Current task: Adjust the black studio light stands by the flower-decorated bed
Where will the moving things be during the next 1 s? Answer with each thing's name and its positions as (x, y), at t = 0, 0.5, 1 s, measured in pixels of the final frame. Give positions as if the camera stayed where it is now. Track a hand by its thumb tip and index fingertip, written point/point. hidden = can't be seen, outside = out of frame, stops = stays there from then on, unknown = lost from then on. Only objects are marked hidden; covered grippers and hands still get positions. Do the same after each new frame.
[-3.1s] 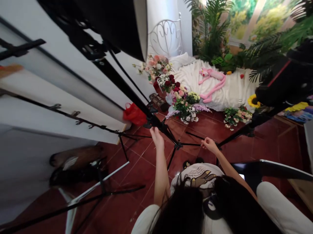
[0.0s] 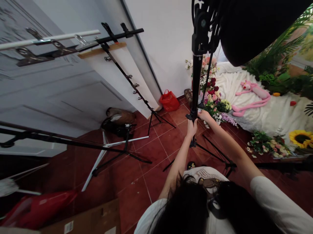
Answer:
right hand: (196, 114)/(198, 117) (195, 114)/(197, 116) (188, 120)/(188, 114)

